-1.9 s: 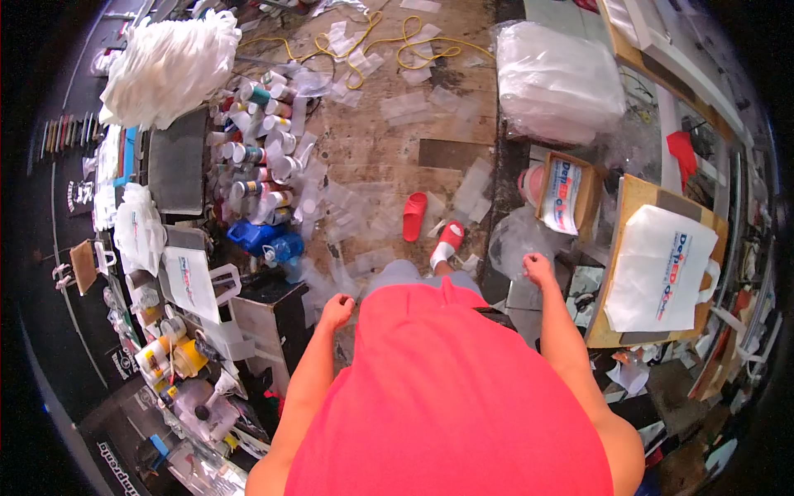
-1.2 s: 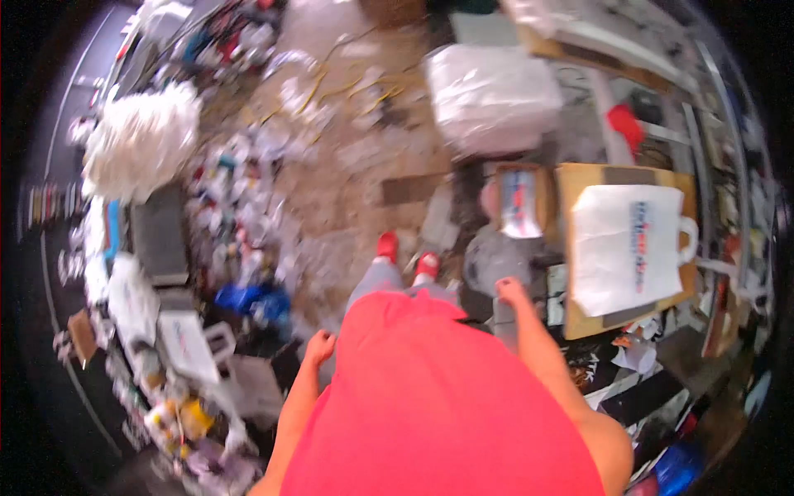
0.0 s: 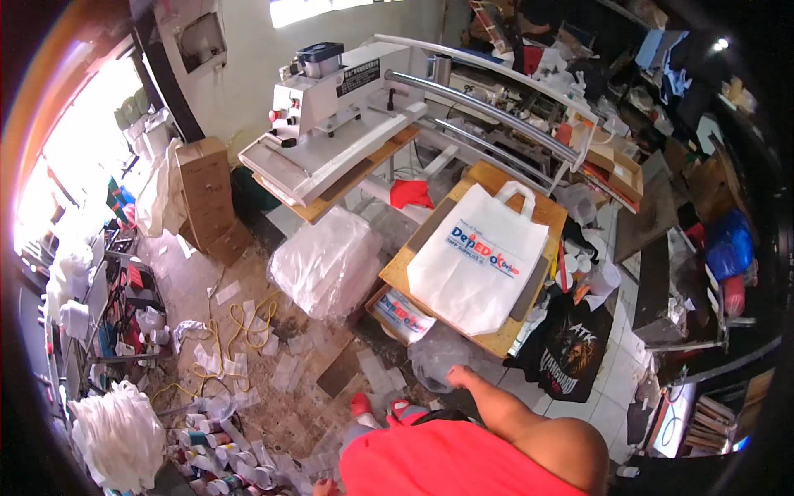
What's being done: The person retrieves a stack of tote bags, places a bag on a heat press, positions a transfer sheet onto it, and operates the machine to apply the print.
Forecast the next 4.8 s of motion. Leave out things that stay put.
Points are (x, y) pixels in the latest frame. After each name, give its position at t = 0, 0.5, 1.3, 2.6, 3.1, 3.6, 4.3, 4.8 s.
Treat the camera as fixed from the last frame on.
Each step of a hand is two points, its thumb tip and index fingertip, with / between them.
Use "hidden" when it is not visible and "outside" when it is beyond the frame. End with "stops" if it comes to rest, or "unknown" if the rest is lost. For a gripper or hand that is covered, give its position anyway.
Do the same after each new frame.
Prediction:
left hand: (333, 471)/(331, 471) (336, 471)/(333, 471) (328, 470)/(327, 470) outside (269, 451)/(272, 453) (267, 411)/(270, 413) (293, 444)/(298, 450) (239, 406)/(243, 408)
right hand: (449, 375)/(451, 378) (448, 379)/(451, 381) (432, 373)/(437, 375) (416, 377)/(418, 377) (373, 380)/(378, 378) (423, 383)/(428, 383) (432, 262)/(444, 260) (274, 294)/(281, 291)

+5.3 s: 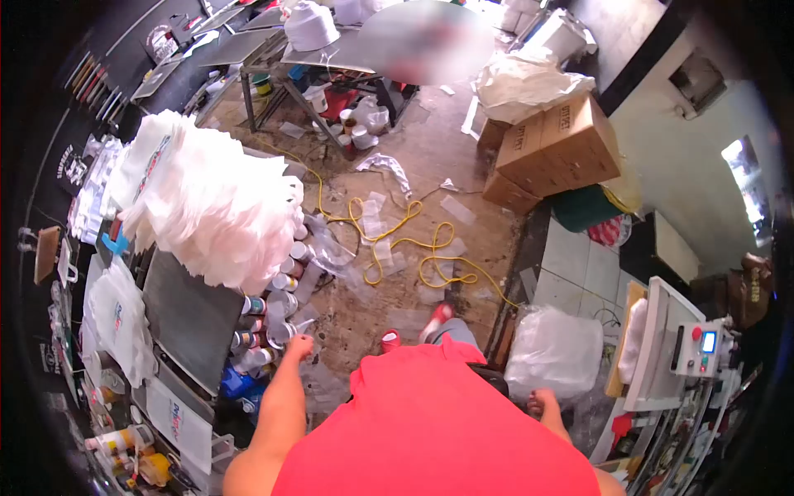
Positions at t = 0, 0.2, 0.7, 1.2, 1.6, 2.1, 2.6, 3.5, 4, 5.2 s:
stack of blank white tote bags: hidden hidden (591, 42) (591, 42) (591, 42) (591, 42) (591, 42) (591, 42) (588, 23) outside
left hand: (310, 334)/(312, 341) (339, 329)/(339, 336) (379, 202)/(375, 210) (383, 127)/(382, 134) (425, 33)/(424, 36) (436, 14)/(436, 17) (466, 6)/(466, 8) (471, 4)/(469, 7) (476, 12)/(474, 14) outside/(546, 1)
right hand: (531, 389)/(530, 390) (536, 337)/(536, 338) (536, 181)/(536, 183) (506, 118)/(508, 123) (503, 56)/(503, 61) (568, 71)/(575, 80) (576, 48)/(583, 48) (593, 48)/(595, 57) (589, 21)/(600, 29) outside/(538, 2)

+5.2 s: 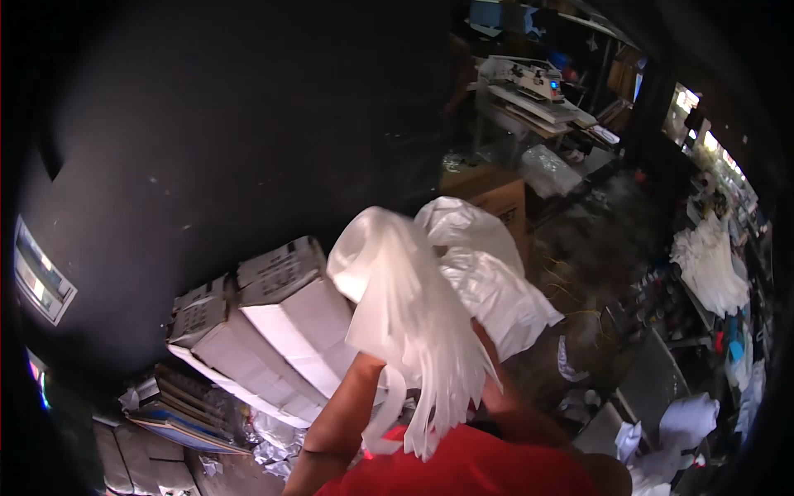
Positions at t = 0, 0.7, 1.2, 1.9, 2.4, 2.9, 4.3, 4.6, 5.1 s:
stack of blank white tote bags: (403, 304) (446, 265) (521, 237) (543, 223) (579, 213) (642, 181) (645, 144) (637, 144) (617, 145)
left hand: (392, 321)/(406, 296) (415, 290)/(433, 282) (513, 257)/(484, 252) (543, 232)/(517, 230) (579, 218)/(561, 214) (635, 185)/(626, 182) (629, 154)/(627, 156) (620, 150)/(618, 150) (627, 155)/(628, 155)
right hand: (470, 312)/(453, 300) (481, 327)/(475, 292) (540, 279)/(525, 269) (562, 264)/(553, 255) (591, 239)/(588, 238) (648, 205)/(646, 201) (659, 153)/(660, 155) (651, 157)/(650, 159) (628, 151)/(623, 157)

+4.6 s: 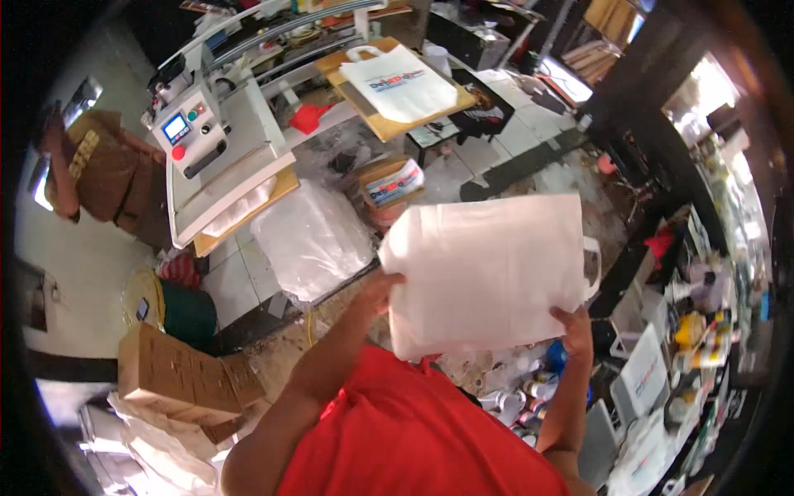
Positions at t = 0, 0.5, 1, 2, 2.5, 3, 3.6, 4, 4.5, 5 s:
stack of blank white tote bags: (486, 273) (423, 254) (444, 268) (317, 255) (310, 241) stops
blank white tote bag: hidden hidden hidden hidden hidden (327, 246) (378, 174) (410, 99) (403, 37) (396, 92)
left hand: (408, 275)/(414, 262) (447, 283)/(461, 271) (415, 280)/(420, 259) (363, 362)/(352, 360) (353, 364)/(350, 365) (341, 350)/(336, 350) (323, 174)/(326, 176) (352, 72)/(340, 60) (367, 19)/(360, 11) (377, 83)/(362, 77)
right hand: (548, 306)/(550, 296) (494, 234)/(469, 245) (460, 247)/(457, 240) (342, 233)/(341, 227) (320, 214)/(332, 205) (337, 197)/(342, 195) (407, 122)/(408, 111) (446, 46)/(443, 42) (441, 2)/(437, 2) (426, 63)/(425, 56)

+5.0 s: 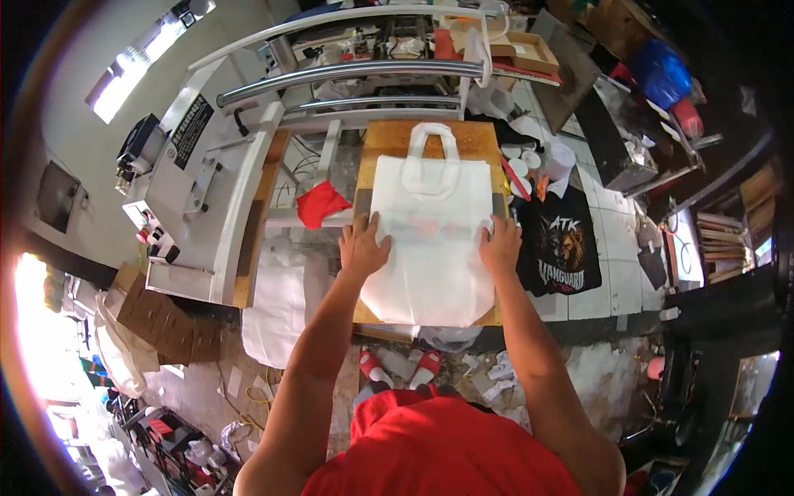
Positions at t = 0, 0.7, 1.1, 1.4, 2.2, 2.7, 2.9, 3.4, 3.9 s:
logo transfer sheet: (382, 317) (382, 317) (382, 317) (382, 317) (382, 317) (378, 315) (378, 327) (424, 268) (431, 225)
left hand: (386, 236)/(374, 212) (422, 261)/(420, 232) (423, 259)/(420, 230) (347, 272)/(336, 247) (342, 465)/(340, 466) (326, 417)/(326, 413) (356, 389)/(350, 369) (375, 261)/(368, 257) (391, 208)/(380, 197)
right hand: (487, 227)/(493, 214) (442, 135)/(449, 113) (455, 206)/(455, 193) (454, 304)/(454, 295) (395, 303)/(399, 300) (400, 309)/(403, 305) (389, 350)/(386, 345) (477, 244)/(480, 235) (467, 240)/(470, 228)

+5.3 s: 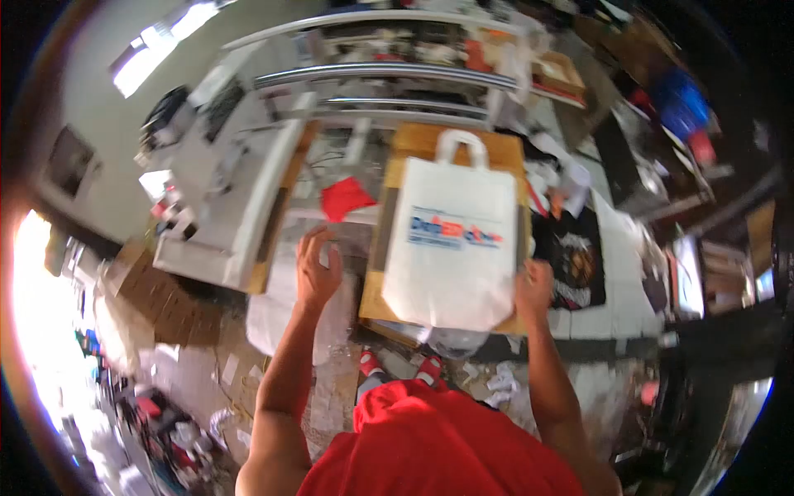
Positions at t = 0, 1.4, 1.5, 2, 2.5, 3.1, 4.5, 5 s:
white heat press head: (217, 192) (320, 197) (342, 195) (428, 212) (476, 201) (476, 201) hidden hidden
printed white tote bag: hidden (226, 222) (226, 222) (226, 222) (226, 222) (235, 218) outside hidden
left hand: (331, 244)/(328, 231) (316, 251)/(303, 257) (346, 256)/(331, 262) (418, 289)/(420, 279) (246, 330)/(249, 327) (198, 257)/(197, 260) unknown
right hand: (521, 269)/(526, 264) (511, 294)/(519, 291) (513, 292)/(520, 288) (546, 292)/(546, 288) (340, 360)/(341, 354) (280, 351)/(284, 345) (353, 442)/(355, 437) unknown

